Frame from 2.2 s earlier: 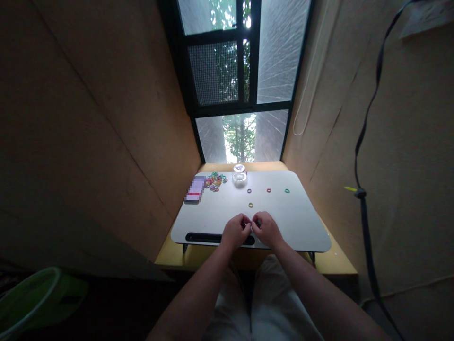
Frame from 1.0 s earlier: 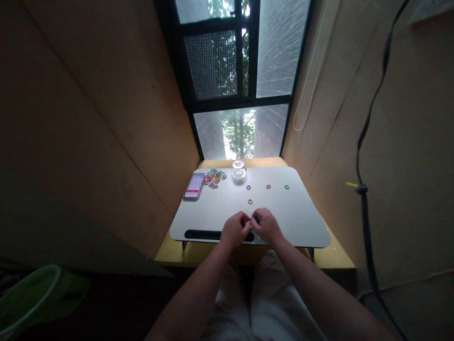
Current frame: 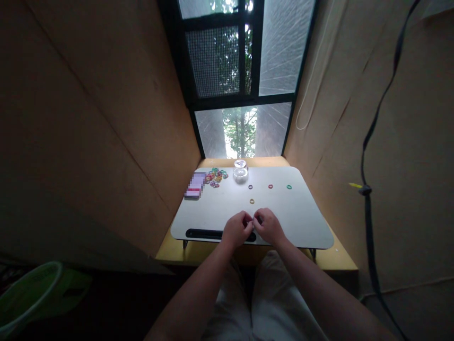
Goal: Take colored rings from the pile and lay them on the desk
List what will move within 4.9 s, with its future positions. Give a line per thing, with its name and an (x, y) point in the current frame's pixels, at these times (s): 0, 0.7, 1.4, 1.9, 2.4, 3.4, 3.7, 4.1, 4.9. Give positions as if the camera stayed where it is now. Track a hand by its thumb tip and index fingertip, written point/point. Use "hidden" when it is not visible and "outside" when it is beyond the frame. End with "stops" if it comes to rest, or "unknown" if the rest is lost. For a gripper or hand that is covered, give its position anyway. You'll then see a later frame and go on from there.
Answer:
left hand: (251, 222)/(250, 223) (251, 223)/(251, 223) (251, 223)/(250, 223) (251, 223)/(250, 223) (251, 221)/(252, 220) (250, 218)/(251, 219) stops

